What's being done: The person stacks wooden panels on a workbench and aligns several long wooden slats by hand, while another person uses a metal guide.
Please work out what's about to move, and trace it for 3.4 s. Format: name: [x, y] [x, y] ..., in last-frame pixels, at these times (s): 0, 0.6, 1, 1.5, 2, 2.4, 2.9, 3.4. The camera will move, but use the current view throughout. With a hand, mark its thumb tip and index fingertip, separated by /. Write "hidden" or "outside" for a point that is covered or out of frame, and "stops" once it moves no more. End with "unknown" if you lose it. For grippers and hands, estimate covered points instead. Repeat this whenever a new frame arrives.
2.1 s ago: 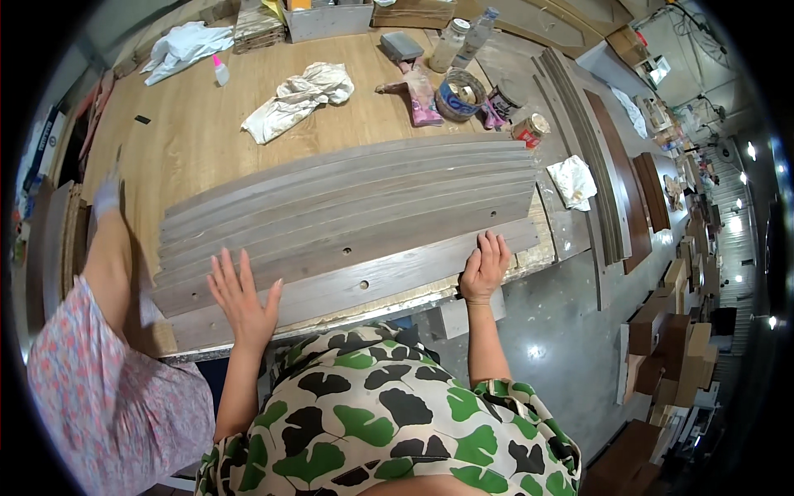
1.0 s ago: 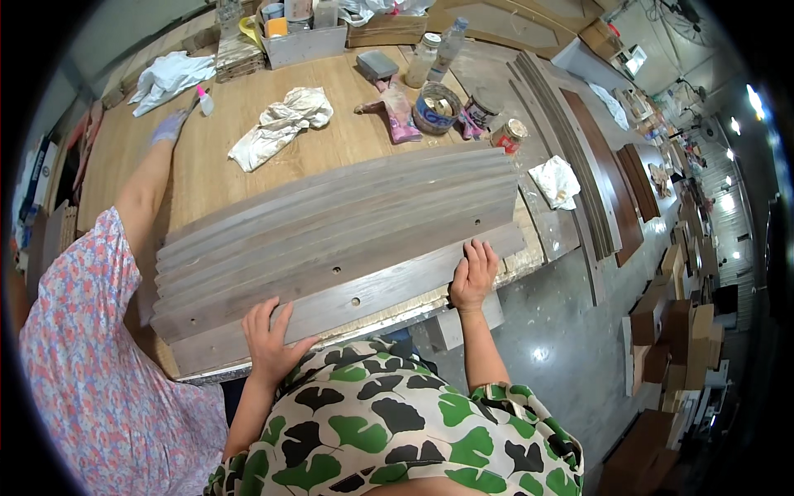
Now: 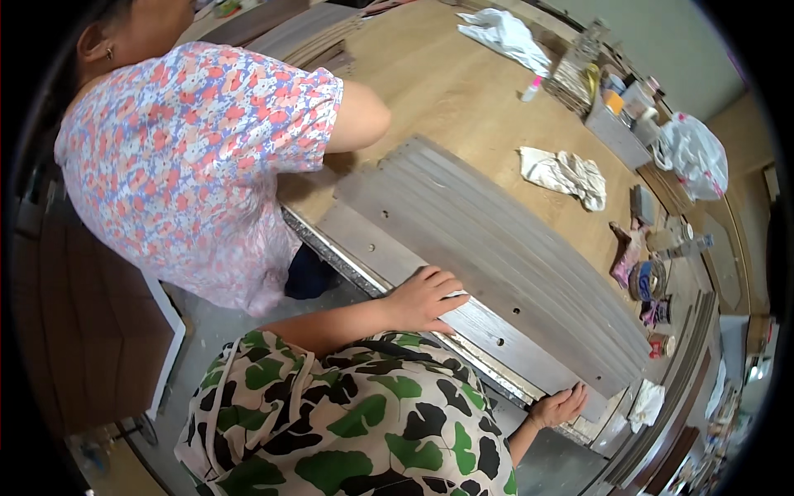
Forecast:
bunch of long grey wooden slats: [509, 273] [509, 273] [509, 273] [509, 273] [509, 273] [519, 269] [513, 256] [510, 260]
left hand: [450, 333]/[466, 297] [452, 330]/[467, 295] [446, 335]/[464, 300] [443, 339]/[459, 304] [476, 354]/[493, 323] [484, 345]/[492, 318] [488, 356]/[495, 326] [489, 344]/[513, 313]
right hand: [570, 392]/[581, 384] [571, 390]/[581, 382] [567, 391]/[578, 382] [586, 429]/[595, 429] [573, 418]/[598, 409] [580, 412]/[594, 406] [594, 416]/[599, 408] [601, 416]/[608, 404]

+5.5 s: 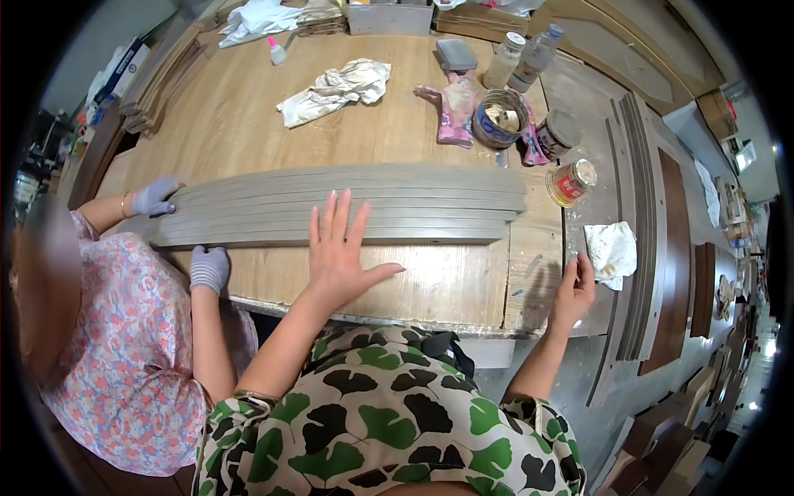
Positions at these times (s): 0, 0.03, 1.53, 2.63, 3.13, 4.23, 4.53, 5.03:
bunch of long grey wooden slats: [329, 205] [326, 202] [305, 185] stops
single long grey wooden slat: [623, 223] [623, 223] [623, 223] [623, 223] [637, 285] [659, 266] [548, 228] [473, 209]
left hand: [397, 267]/[366, 205] [397, 266]/[365, 203] [447, 224]/[441, 199] [354, 263]/[349, 251] [439, 302]/[443, 296] [635, 270]/[631, 266] [590, 265]/[559, 235] [514, 269]/[507, 224]
right hand: [572, 262]/[579, 254] [571, 262]/[578, 253] [528, 244]/[538, 242] [639, 365]/[653, 366] [593, 380]/[596, 374] [587, 446]/[584, 416] [580, 429]/[578, 396] [567, 385]/[574, 345]

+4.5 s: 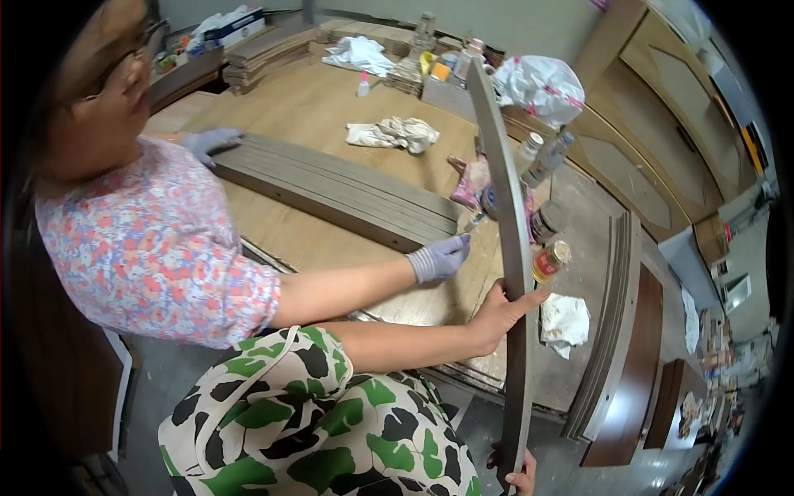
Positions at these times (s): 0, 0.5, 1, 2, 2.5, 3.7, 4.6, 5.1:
single long grey wooden slat: [517, 267] [463, 245] [453, 244] [480, 259] [500, 258] [356, 238] [318, 211] [316, 216]
left hand: [546, 290]/[526, 281] [481, 280]/[485, 258] [465, 284]/[494, 254] [519, 313]/[496, 296] [513, 318]/[506, 296] [395, 248]/[394, 258] [261, 168]/[248, 167] [324, 230]/[333, 173]
right hand: [515, 473]/[516, 443] [506, 436]/[521, 401] [508, 431]/[529, 396] [522, 426]/[530, 421] [512, 424]/[515, 426] [510, 330]/[518, 322] [423, 243]/[440, 223] [482, 249]/[461, 238]

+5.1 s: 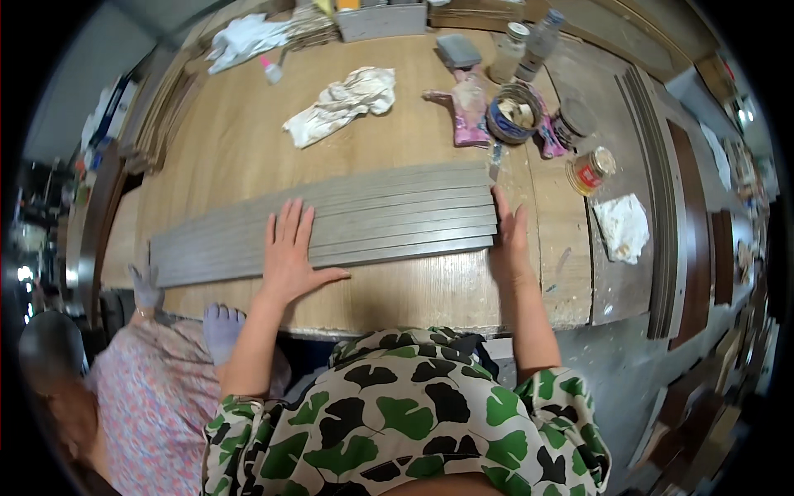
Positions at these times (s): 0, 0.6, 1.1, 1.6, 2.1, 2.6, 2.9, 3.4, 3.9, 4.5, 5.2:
bunch of long grey wooden slats: [323, 223] [369, 206] [386, 206] [361, 213] [363, 210] [366, 210] [367, 208] [370, 208] [384, 205] [386, 208] [378, 214]
single long grey wooden slat: [323, 255] [360, 247] [373, 244] [353, 250] [352, 247] [353, 248] [355, 249] [363, 249] [377, 248] stops
left hand: [343, 272]/[308, 207] [331, 271]/[304, 198] [352, 272]/[355, 187] [361, 271]/[365, 193] [362, 268]/[370, 189] [358, 270]/[363, 191] [360, 268]/[364, 191] [361, 262]/[371, 192] [358, 260]/[373, 188] [369, 262]/[379, 178] [357, 259]/[377, 180]
right hand: [525, 204]/[490, 189] [495, 164]/[467, 151] [483, 174]/[464, 153] [521, 193]/[504, 172] [506, 187]/[487, 168] unknown

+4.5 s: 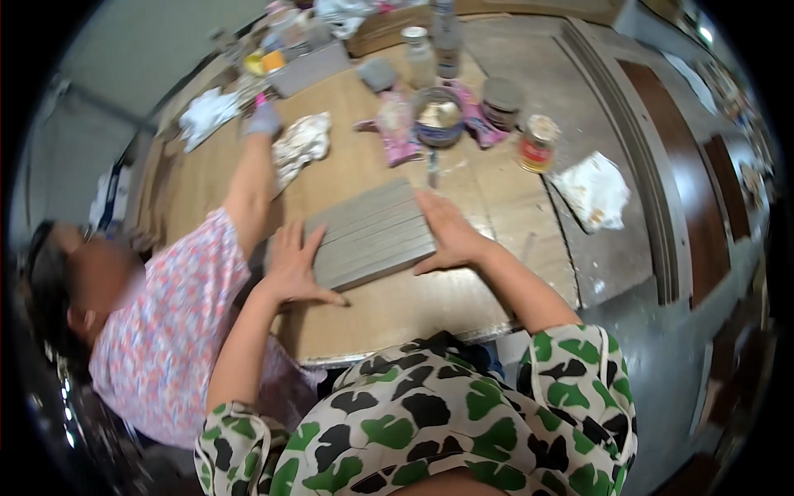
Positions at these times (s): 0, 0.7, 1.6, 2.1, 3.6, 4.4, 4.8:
bunch of long grey wooden slats: [329, 248] [326, 254] [325, 263] [317, 266] [335, 260] [330, 262] [328, 258]
right hand: [420, 267]/[420, 191] [543, 220]/[543, 215] [425, 176]/[423, 169] [391, 175]/[385, 164] [425, 170]/[410, 163] [425, 176]/[407, 172] [395, 244]/[386, 178]

